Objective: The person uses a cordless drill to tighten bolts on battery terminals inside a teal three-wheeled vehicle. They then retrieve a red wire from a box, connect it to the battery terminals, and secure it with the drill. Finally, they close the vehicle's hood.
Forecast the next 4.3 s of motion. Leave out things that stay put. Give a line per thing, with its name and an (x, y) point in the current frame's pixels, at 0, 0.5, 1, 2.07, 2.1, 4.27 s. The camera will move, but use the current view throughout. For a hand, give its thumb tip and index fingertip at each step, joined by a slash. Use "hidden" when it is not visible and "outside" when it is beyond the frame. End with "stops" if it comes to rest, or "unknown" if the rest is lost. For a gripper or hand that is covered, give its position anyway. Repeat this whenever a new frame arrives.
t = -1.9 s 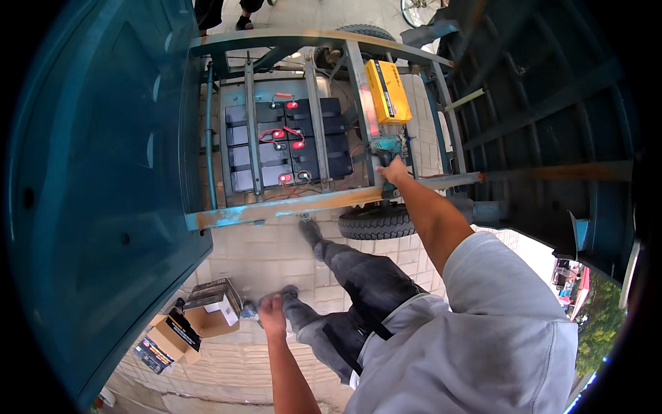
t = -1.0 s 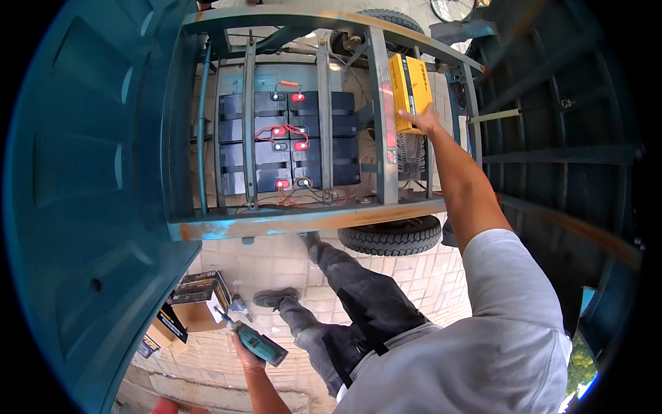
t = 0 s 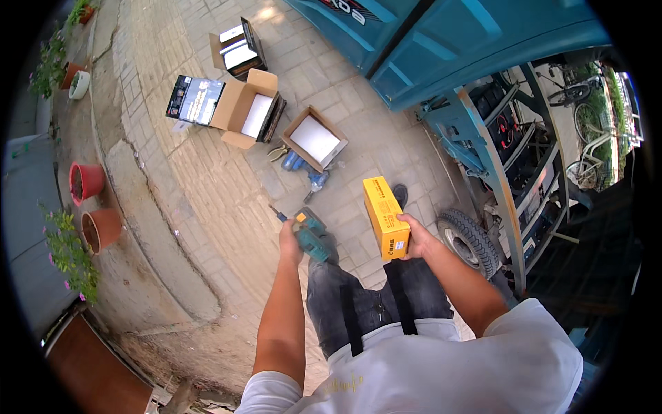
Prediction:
teal cordless drill: (308, 236) (271, 212) (281, 201) stops
yellow cardboard box: (386, 216) (292, 194) (291, 187) (299, 193) stops
teal tilting cargo bed: (590, 264) (590, 264) (590, 264) (590, 264) (590, 264) (606, 285)
left hand: (289, 217)/(300, 221) (263, 193)/(270, 198) (281, 184)/(273, 190) (229, 295)/(227, 295) (236, 295)/(233, 295) (616, 234)/(606, 232)
right hand: (398, 216)/(387, 224) (291, 182)/(296, 198) (295, 182)/(309, 197) (410, 323)/(425, 289) (426, 335)/(444, 301) unknown

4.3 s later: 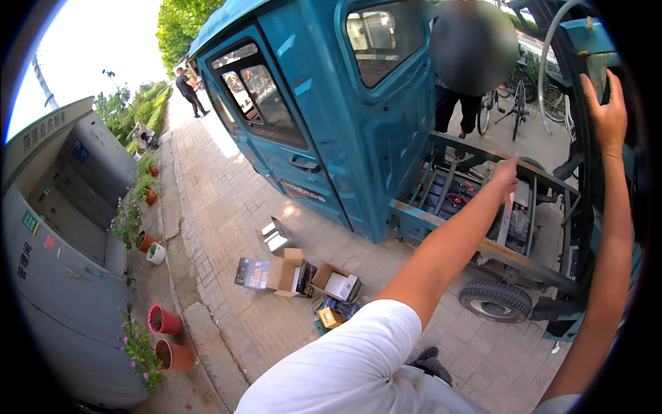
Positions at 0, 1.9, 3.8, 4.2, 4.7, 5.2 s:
teal tilting cargo bed: (600, 176) hidden (559, 102) (543, 148) (517, 174) (497, 200)
white braided hose: (544, 57) hidden (405, 48) (431, 75) (369, 147) (345, 231)

